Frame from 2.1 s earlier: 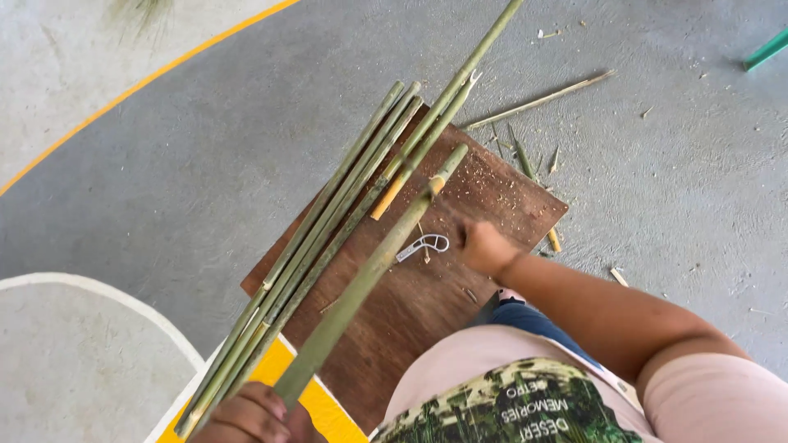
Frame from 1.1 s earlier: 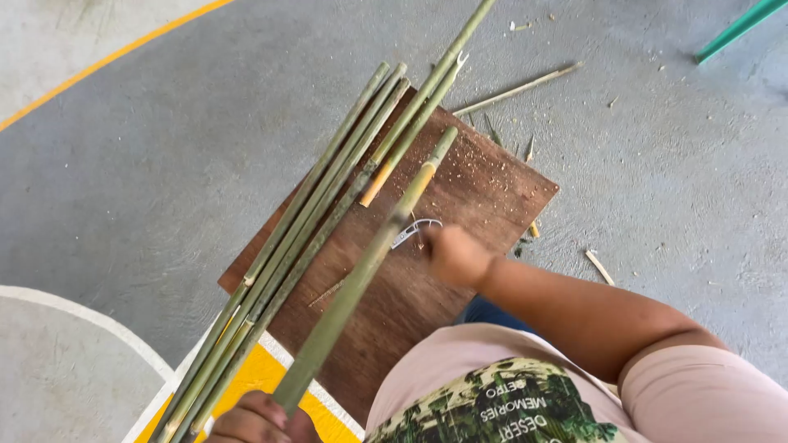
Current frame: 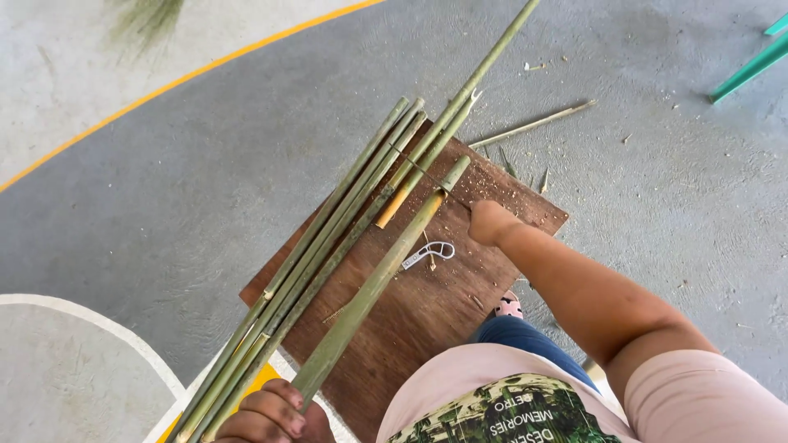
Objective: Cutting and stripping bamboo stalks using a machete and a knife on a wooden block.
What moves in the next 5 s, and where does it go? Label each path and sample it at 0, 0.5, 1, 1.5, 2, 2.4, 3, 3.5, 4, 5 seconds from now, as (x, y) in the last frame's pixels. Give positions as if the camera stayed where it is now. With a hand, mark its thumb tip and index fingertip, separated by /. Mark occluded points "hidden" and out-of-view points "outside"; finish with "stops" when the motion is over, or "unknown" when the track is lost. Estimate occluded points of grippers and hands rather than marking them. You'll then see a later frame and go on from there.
green bamboo stalk with a yellow patch: (379, 281) (375, 276) (371, 283) (374, 283) (375, 286) (366, 267) (373, 276) (369, 279) (377, 276) (387, 277)
long thin-bladed knife: (441, 188) (385, 266) (450, 188) (453, 187) (381, 291) (405, 214) (397, 240) (385, 242) (388, 247) (416, 235)
left hand: (246, 438)/(265, 441) (241, 421)/(257, 424) (288, 389)/(274, 402) (298, 387)/(282, 400) (305, 393)/(288, 412) (224, 415)/(251, 417) (274, 400)/(266, 409) (274, 401)/(261, 418) (288, 402)/(287, 423) outside
right hand: (479, 225)/(478, 225) (443, 291)/(433, 285) (485, 231)/(485, 230) (484, 233)/(486, 232) (436, 309)/(435, 308) (434, 245)/(430, 235) (453, 257)/(441, 251) (445, 262)/(440, 267) (457, 264)/(452, 265) (459, 255)/(459, 256)

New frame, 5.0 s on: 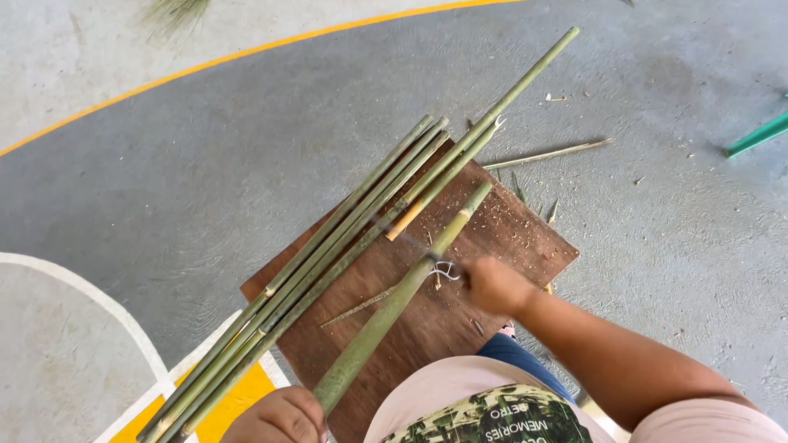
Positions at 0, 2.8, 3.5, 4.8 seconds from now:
green bamboo stalk with a yellow patch: (401, 295) (390, 302) hidden (398, 328)
long thin-bladed knife: (431, 255) (466, 225) (440, 267) (467, 257)
left hand: outside (246, 431)/outside unknown
right hand: (471, 281)/(471, 282) (476, 261)/(481, 272) (471, 306)/(469, 299) (491, 295)/(487, 291)

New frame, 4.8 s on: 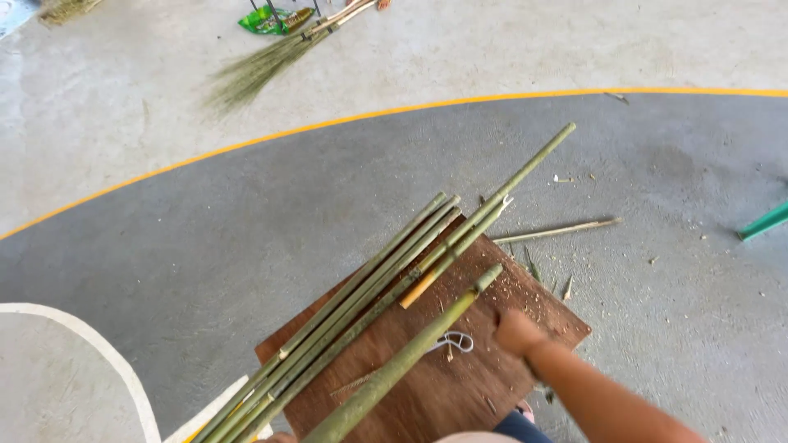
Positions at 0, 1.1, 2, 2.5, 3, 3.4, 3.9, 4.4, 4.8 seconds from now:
green bamboo stalk with a yellow patch: (406, 357) (401, 332) (391, 328) (388, 330) (386, 335) (390, 341) (383, 335) (390, 335) (393, 337)
long thin-bladed knife: (475, 290) (462, 260) (477, 245) (487, 245) (466, 261) (480, 256) (463, 262) (467, 258) (475, 261)
left hand: outside/(248, 436) outside/(278, 420) outside (260, 441)/outside (248, 433)/outside (264, 423)/(233, 425) (195, 430)/(231, 396) outside (220, 435)/(241, 417)
right hand: (499, 330)/(495, 325) (490, 305)/(492, 307) (501, 291)/(499, 290) (509, 284)/(508, 285) (485, 303)/(483, 303) (508, 296)/(500, 273) (485, 302)/(482, 299) (491, 300)/(490, 301) (493, 306)/(491, 311)

